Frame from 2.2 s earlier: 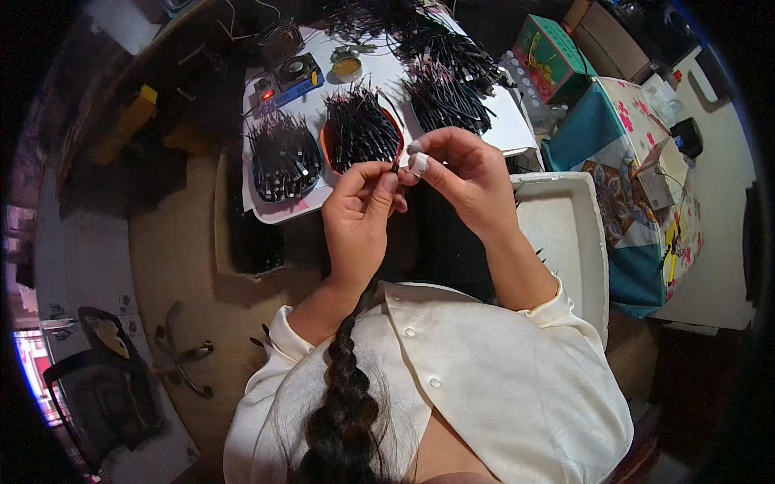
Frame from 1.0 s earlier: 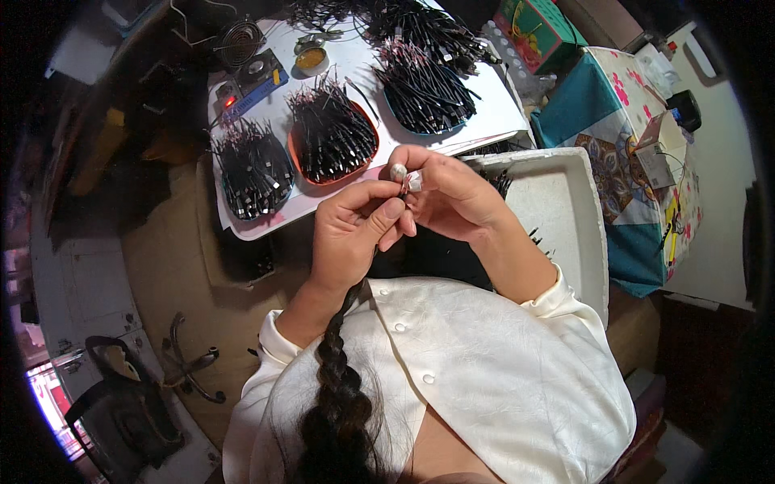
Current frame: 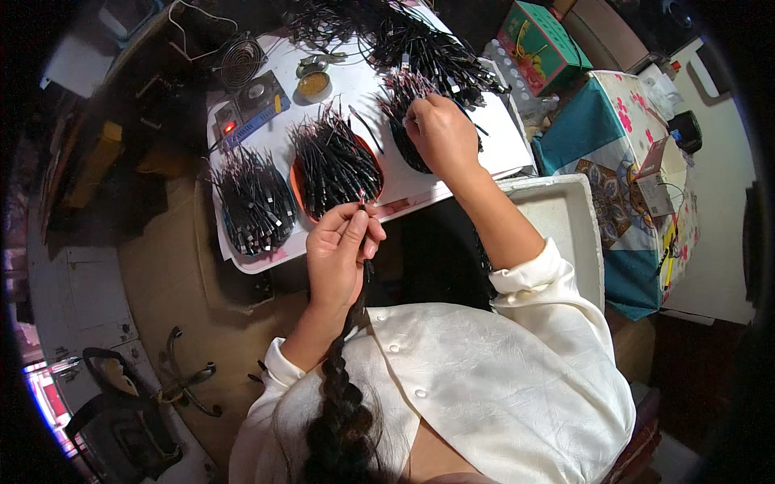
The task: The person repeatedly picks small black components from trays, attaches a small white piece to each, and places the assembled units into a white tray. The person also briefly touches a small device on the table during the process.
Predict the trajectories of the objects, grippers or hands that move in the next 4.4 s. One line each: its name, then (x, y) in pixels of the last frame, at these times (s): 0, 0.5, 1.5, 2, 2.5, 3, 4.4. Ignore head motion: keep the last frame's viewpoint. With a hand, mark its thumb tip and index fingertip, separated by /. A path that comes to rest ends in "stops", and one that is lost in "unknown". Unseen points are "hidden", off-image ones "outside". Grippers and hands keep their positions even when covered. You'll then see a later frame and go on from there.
black cable bundle with stripped wire ends: (364, 242) (354, 240) (412, 300) (410, 321) (421, 326) (420, 304) (406, 252)
left hand: (360, 214)/(373, 210) (345, 208)/(356, 203) (409, 295)/(412, 271) (398, 320)/(414, 306) (416, 327)/(423, 310) (413, 305)/(423, 297) (388, 182)/(405, 189)
right hand: (415, 120)/(423, 119) (435, 102)/(442, 98) (427, 285)/(423, 275) (426, 304)/(423, 298) (431, 320)/(421, 315) (427, 299)/(404, 275) (431, 286)/(437, 279)

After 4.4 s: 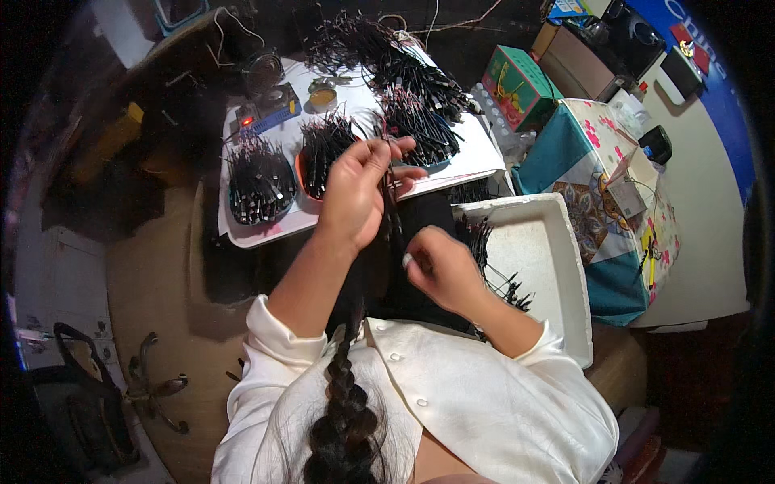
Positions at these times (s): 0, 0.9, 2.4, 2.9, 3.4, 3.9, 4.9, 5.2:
black cable bundle with stripped wire ends: (391, 208) (396, 285) (407, 273) (410, 270) (417, 268) (412, 261) (414, 281) (424, 281)
left hand: (380, 145)/(393, 152) (382, 268)/(395, 282) (401, 259)/(417, 265) (400, 262)/(417, 277) (409, 270)/(424, 270) (405, 267)/(416, 269) (407, 284)/(415, 292) (414, 291)/(416, 280)
right hand: (414, 262)/(420, 253) (424, 238)/(408, 228) (422, 251)/(404, 235) (428, 261)/(419, 247) (427, 254)/(418, 250) (428, 238)/(420, 240) (430, 283)/(430, 267) (438, 277)/(435, 279)

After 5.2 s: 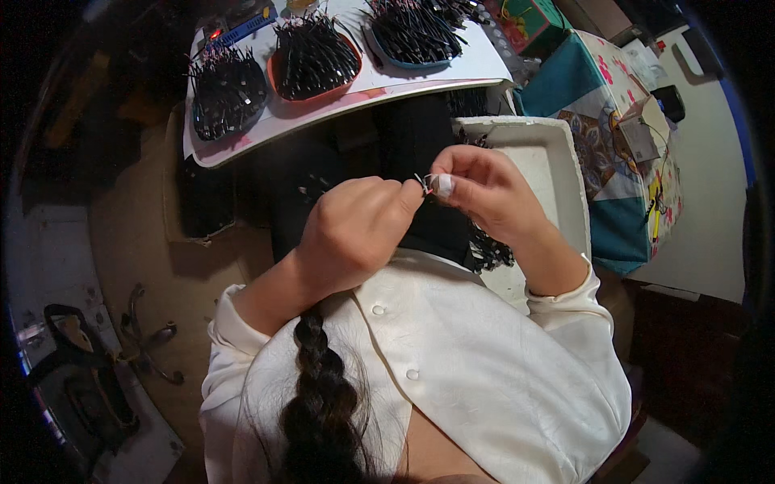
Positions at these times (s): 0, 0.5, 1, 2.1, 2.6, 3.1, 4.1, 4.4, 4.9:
black cable bundle with stripped wire ends: (423, 188) (420, 188) (406, 215) (388, 224) (404, 212) (396, 215) (399, 192) (393, 148) (273, 46)
left hand: (410, 200)/(412, 187) (411, 202)/(412, 189) (397, 220)/(406, 220) (376, 213)/(391, 207) (394, 214)/(403, 209) (387, 210)/(397, 206) (387, 197)/(402, 190) (383, 156)/(396, 148) outside
right hand: (440, 183)/(436, 186) (443, 194)/(444, 177) (436, 214)/(429, 196) (432, 195)/(429, 174) (420, 211)/(420, 208) (419, 214)/(420, 196) (416, 203)/(414, 178) (405, 155)/(409, 138) (384, 91)/(372, 70)

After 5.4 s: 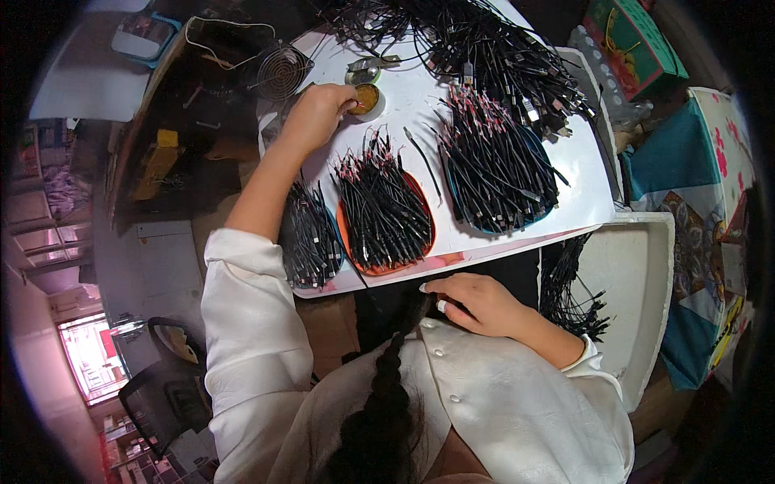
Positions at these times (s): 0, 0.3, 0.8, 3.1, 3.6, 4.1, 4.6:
black cable bundle with stripped wire ends: (333, 230) (336, 228) (329, 232) (638, 372) (649, 255) (578, 263) hidden
left hand: (349, 106)/(352, 97) (353, 104)/(355, 97) (318, 93)/(315, 89) (473, 355)/(484, 343) (292, 272)/(295, 262) (271, 229)/(265, 224) (277, 240)/(275, 232)
right hand: (446, 306)/(431, 288) (447, 303)/(432, 284) (451, 300)/(438, 284) (651, 357)/(639, 354) (636, 261)/(638, 269) (572, 246)/(577, 246) (522, 268)/(526, 271)

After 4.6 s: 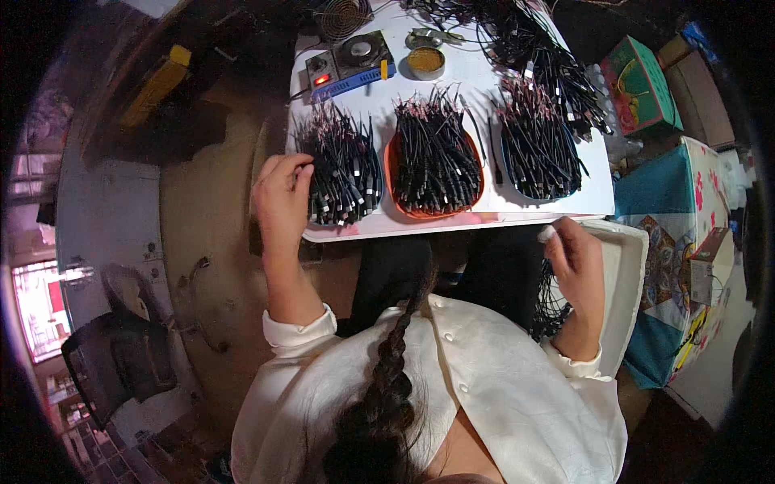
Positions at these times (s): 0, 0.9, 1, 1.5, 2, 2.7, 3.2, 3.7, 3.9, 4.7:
black cable bundle with stripped wire ends: hidden hidden hidden (347, 134) (347, 205) (374, 228) (386, 233) (444, 254) (455, 276) (475, 293)
left hand: (306, 167)/(304, 159) (316, 172)/(316, 158) (317, 171)/(318, 157) (327, 166)/(325, 153) (320, 204)/(342, 189) (364, 191)/(379, 189) (378, 192)/(392, 185) (437, 230)/(454, 219) (454, 252)/(472, 250) (460, 273)/(480, 282)
right hand: (549, 235)/(549, 240) (347, 169)/(361, 161) (346, 168)/(360, 160) (371, 134)/(384, 130) (397, 246)/(403, 243) (435, 129)/(449, 128) (443, 127)/(457, 124) (462, 250)/(471, 240) (506, 253)/(503, 243) (502, 274)/(498, 258)

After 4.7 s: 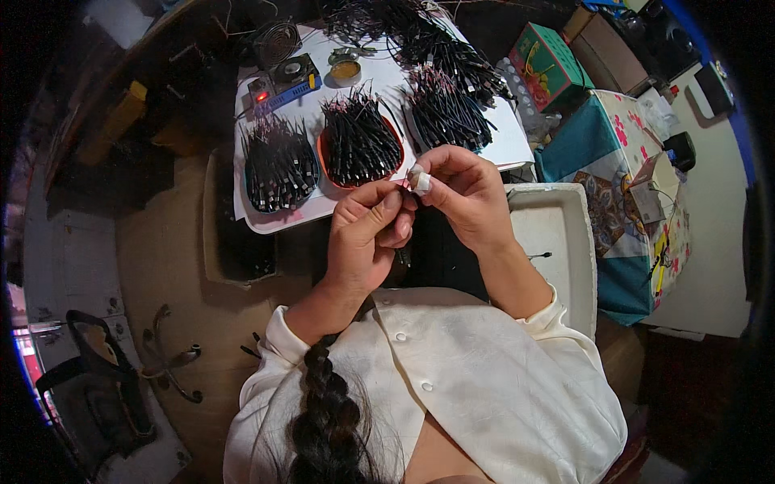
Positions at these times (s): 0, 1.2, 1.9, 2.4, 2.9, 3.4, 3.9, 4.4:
black cable bundle with stripped wire ends: (404, 208) (391, 197) (400, 174) (426, 198) (438, 204) (420, 193) (436, 154) (440, 228)
long black USB cable: hidden hidden hidden hidden hidden (447, 48) (477, 160) (479, 189)
left hand: (387, 193)/(407, 198) (390, 175)/(401, 171) (395, 147)/(408, 139) (423, 181)/(432, 170) (436, 206)/(448, 206) (424, 185)/(433, 189) (426, 111)/(438, 117) (442, 209)/(452, 219)
right hand: (422, 183)/(415, 174) (442, 127)/(444, 117) (433, 168)/(439, 162) (446, 172)/(443, 163) (451, 187)/(443, 185) (452, 50)/(463, 50) (485, 157)/(480, 170) (486, 232)/(481, 221)

